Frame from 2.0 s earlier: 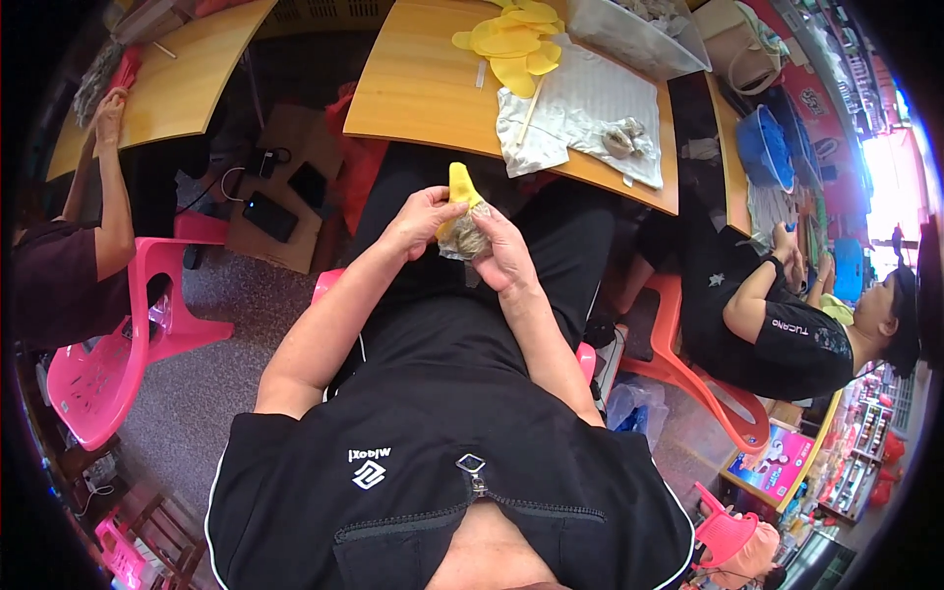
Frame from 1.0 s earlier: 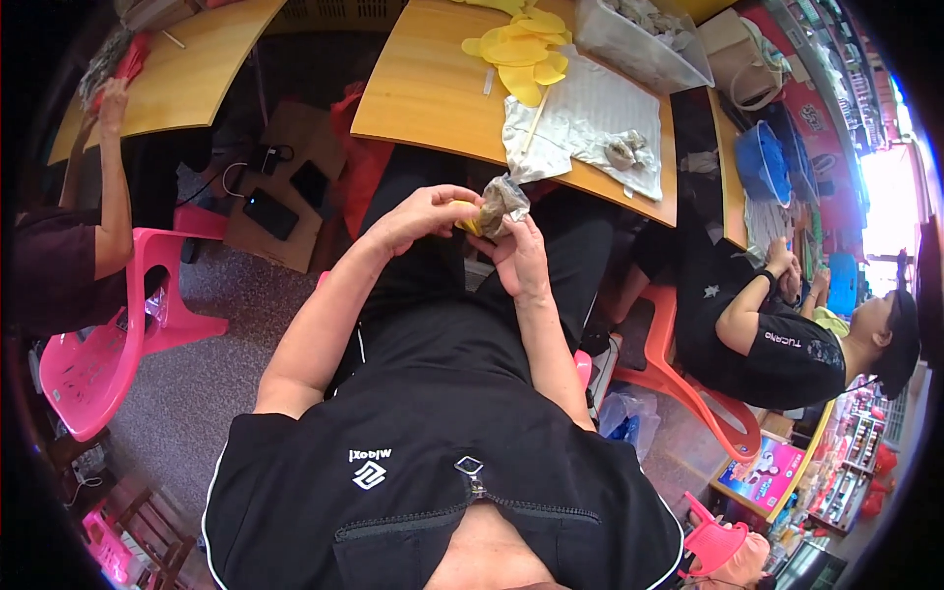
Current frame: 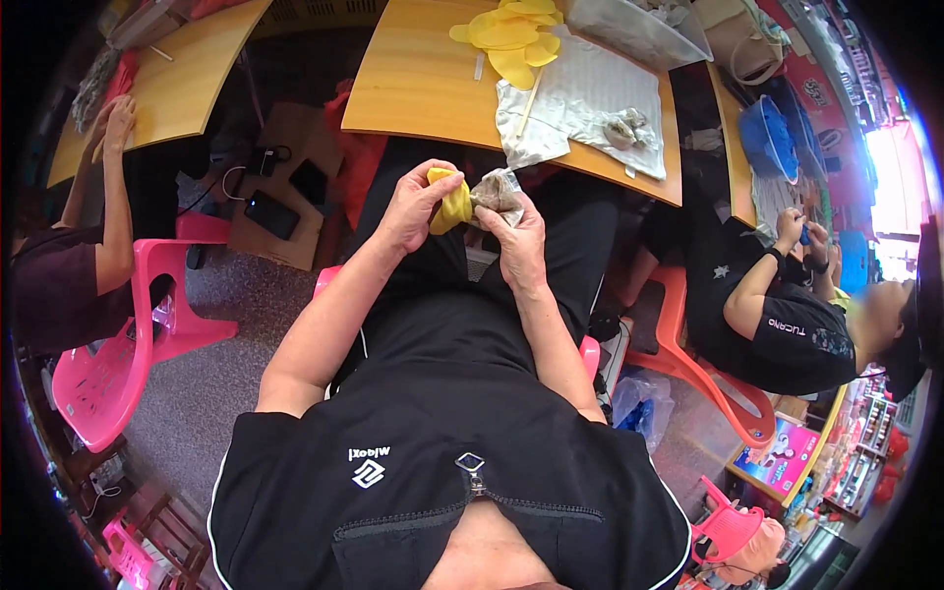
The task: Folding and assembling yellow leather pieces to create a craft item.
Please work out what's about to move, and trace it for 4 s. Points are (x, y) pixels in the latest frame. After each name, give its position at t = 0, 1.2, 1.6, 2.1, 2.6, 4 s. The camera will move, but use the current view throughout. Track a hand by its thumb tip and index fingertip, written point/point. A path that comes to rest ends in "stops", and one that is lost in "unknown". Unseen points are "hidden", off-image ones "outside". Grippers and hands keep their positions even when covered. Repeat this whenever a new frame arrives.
yellow leather pouch piece: (451, 202) (470, 199) (466, 195) (459, 185) (465, 186) (481, 185)
small plastic bag of filling: (497, 196) (514, 194) (508, 197) (494, 201) (483, 213) hidden
left hand: (460, 176)/(458, 175) (477, 203)/(476, 196) (468, 190)/(474, 190) (456, 177)/(465, 175) (468, 183)/(465, 176) (471, 201)/(469, 200)
right hand: (480, 209)/(488, 198) (491, 203)/(506, 191) (500, 197)/(501, 184) (491, 200)/(486, 193) (482, 209)/(474, 203) (479, 212)/(482, 209)

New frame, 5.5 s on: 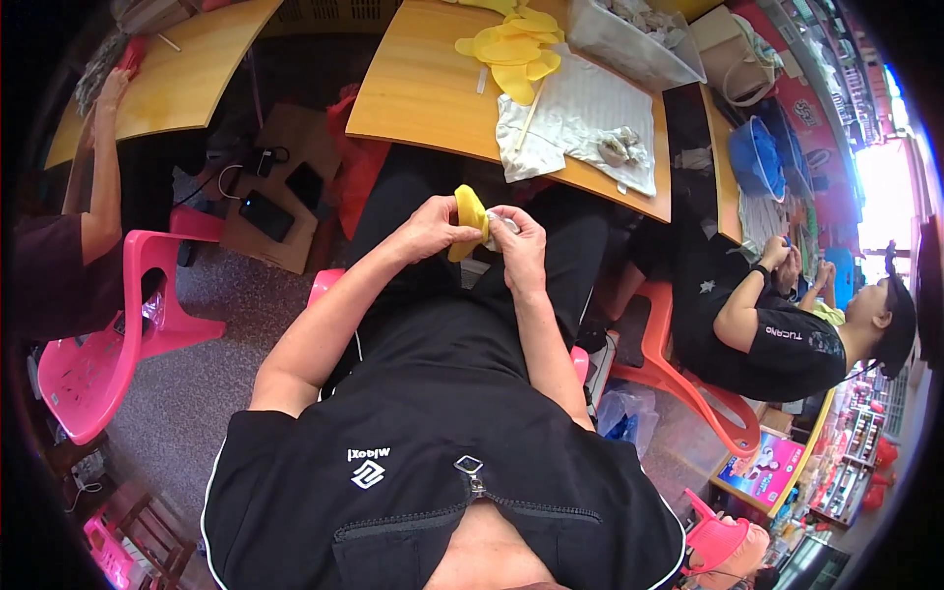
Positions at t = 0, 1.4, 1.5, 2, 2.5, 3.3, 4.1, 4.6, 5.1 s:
yellow leather pouch piece: (470, 220) (462, 216) (464, 215) (465, 210) (464, 210) (463, 203) (453, 199) (451, 207) (462, 138)
small plastic bag of filling: (503, 224) (489, 223) (492, 219) (488, 224) (489, 210) (493, 205) (478, 198) (482, 174) (487, 146)
left hand: (482, 232)/(482, 222) (479, 208)/(477, 209) (480, 211)/(479, 209) (474, 239)/(478, 214) (471, 203)/(478, 203) (476, 210)/(479, 202) (467, 206)/(470, 197) (465, 201)/(479, 196) (429, 157)/(459, 167)
right hand: (489, 219)/(490, 212) (479, 223)/(481, 213) (483, 217)/(488, 211) (479, 222)/(482, 220) (486, 209)/(490, 205) (487, 210)/(488, 204) (477, 210)/(483, 192) (475, 213)/(471, 207) (475, 149)/(486, 136)

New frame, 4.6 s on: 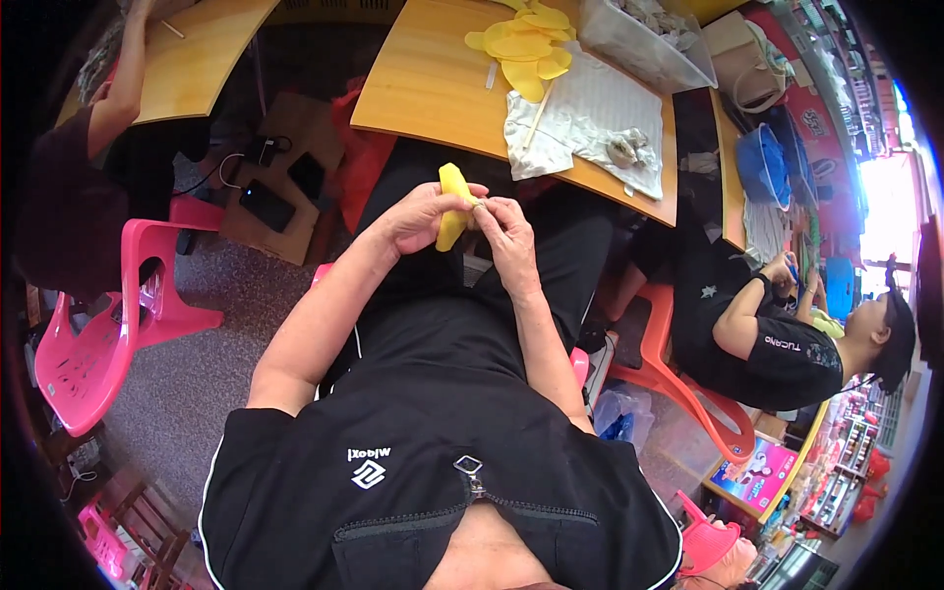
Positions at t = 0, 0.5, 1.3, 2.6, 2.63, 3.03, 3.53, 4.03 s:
yellow leather pouch piece: (454, 204) (468, 133) (457, 102) (428, 145) (428, 146) (423, 144) (429, 152) (455, 81)
small plastic bag of filling: (487, 170) (493, 143) (471, 96) (451, 152) (451, 152) (451, 158) (467, 118) (486, 76)
left hand: (468, 198)/(483, 192) (433, 151)/(463, 162) (437, 147)/(461, 155) (435, 150)/(448, 144) (433, 150)/(446, 144) (427, 145)/(442, 143) (431, 145)/(454, 156) (414, 135)/(445, 143)
right hand: (478, 210)/(475, 203) (481, 146)/(492, 132) (471, 96)/(473, 85) (439, 176)/(445, 149) (437, 177)/(442, 150) (438, 173)/(451, 141) (446, 164)/(449, 150) (475, 75)/(478, 64)

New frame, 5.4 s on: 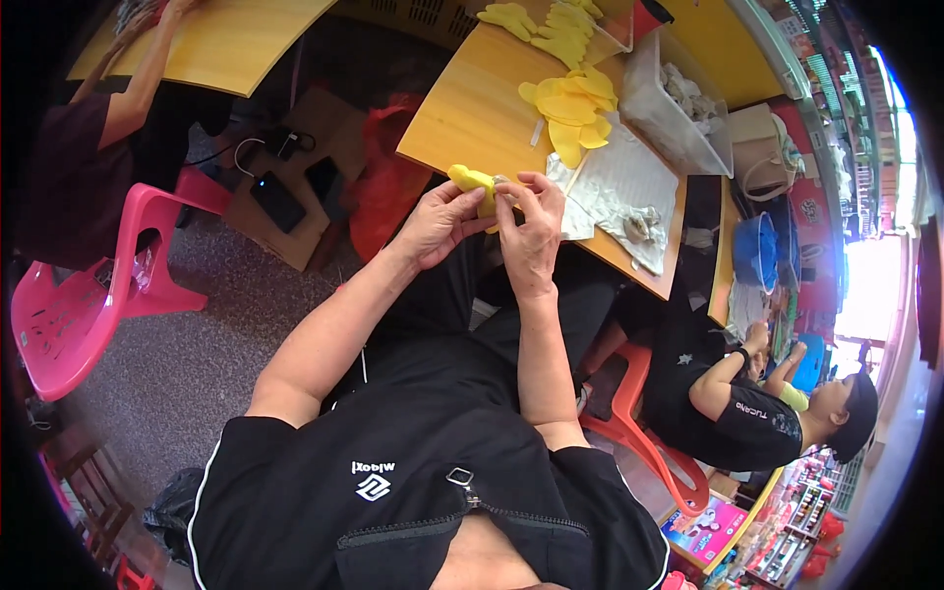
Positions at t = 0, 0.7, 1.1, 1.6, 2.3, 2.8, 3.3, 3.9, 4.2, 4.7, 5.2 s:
yellow leather pouch piece: (478, 189) (478, 191) (481, 195) (476, 187) (505, 141) (496, 171) (474, 193) (485, 180) (513, 156) (526, 129) (483, 195)
left hand: (476, 188)/(488, 180) (479, 189)/(493, 181) (473, 182)/(490, 182) (472, 182)/(491, 185) (457, 177)/(484, 197) (462, 174)/(481, 187) (472, 184)/(482, 183) (464, 175)/(477, 170) (457, 170)/(484, 181) (457, 176)/(480, 185) (468, 179)/(485, 181)
right hand: (503, 199)/(507, 189) (503, 199)/(508, 193) (509, 197)/(511, 191) (480, 214)/(494, 194) (532, 145)/(534, 138) (513, 173)/(514, 160) (480, 211)/(491, 200) (499, 187)/(508, 184) (532, 148)/(539, 145) (533, 161)/(534, 159) (511, 199)/(512, 191)

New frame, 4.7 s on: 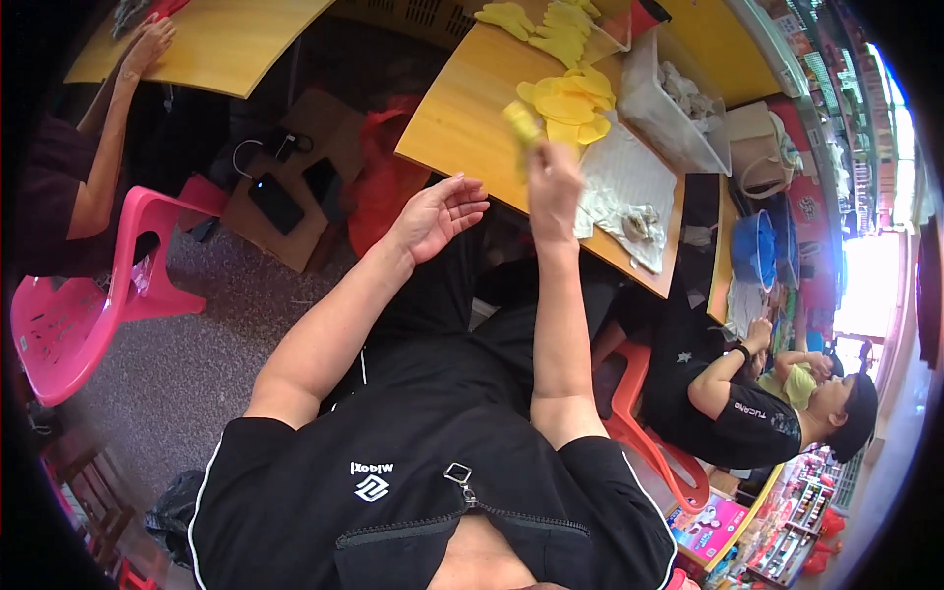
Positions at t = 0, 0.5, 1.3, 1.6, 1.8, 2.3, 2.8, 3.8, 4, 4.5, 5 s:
yellow leather pouch piece: (524, 130) (481, 196) (482, 206) (481, 210) (470, 205) (472, 215) (480, 215) (514, 163) (526, 133) (507, 173) (492, 196)
left hand: (456, 177)/(478, 186) (467, 180)/(484, 182) (490, 215)/(496, 199) (488, 213)/(497, 200) (478, 203)/(488, 197) (484, 211)/(495, 209) (484, 210)/(496, 201) (461, 178)/(488, 192) (463, 179)/(486, 191) (478, 213)/(489, 179) (484, 196)/(496, 182)
right hand: (531, 162)/(532, 159) (510, 199)/(511, 192) (505, 205)/(509, 205) (512, 206)/(509, 204) (509, 221)/(512, 209) (483, 236)/(494, 223) (504, 223)/(504, 218) (537, 159)/(541, 156) (541, 153)/(544, 150) (524, 172)/(527, 172) (493, 218)/(503, 203)

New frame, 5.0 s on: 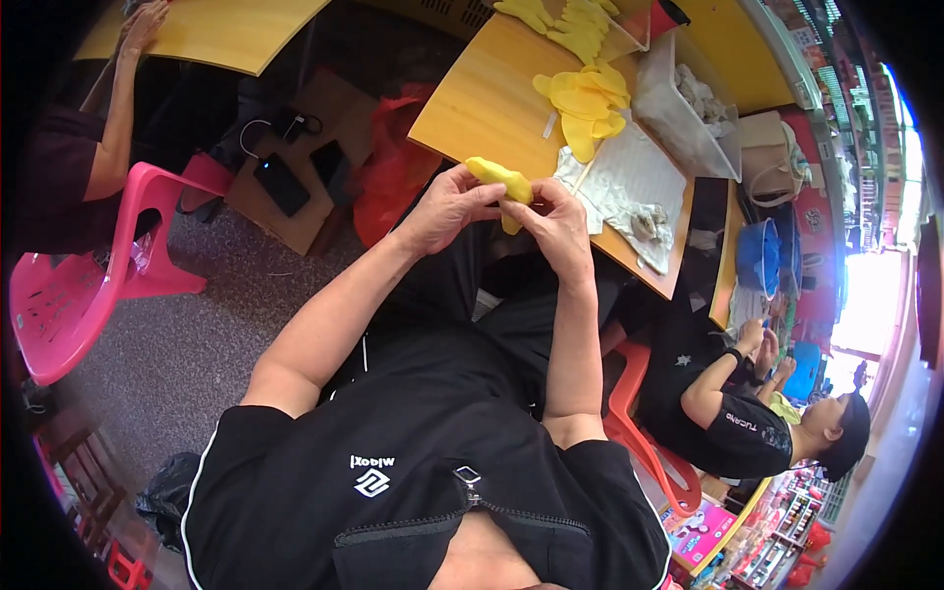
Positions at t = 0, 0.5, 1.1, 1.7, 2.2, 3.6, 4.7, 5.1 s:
yellow leather pouch piece: (504, 186) (558, 97) (514, 140) (498, 210) (515, 234) (482, 212) outside (523, 1)
left hand: (496, 186)/(509, 173) (449, 150)/(469, 156) (455, 157)/(471, 169) (488, 196)/(490, 200) (509, 240)/(517, 223) (486, 183)/(499, 197) outside outside
right hand: (504, 208)/(514, 194) (550, 119)/(562, 111) (532, 141)/(542, 135) (518, 206)/(511, 199) (517, 249)/(520, 234) (537, 225)/(539, 217) (467, 311)/(468, 305) (467, 311)/(461, 300)

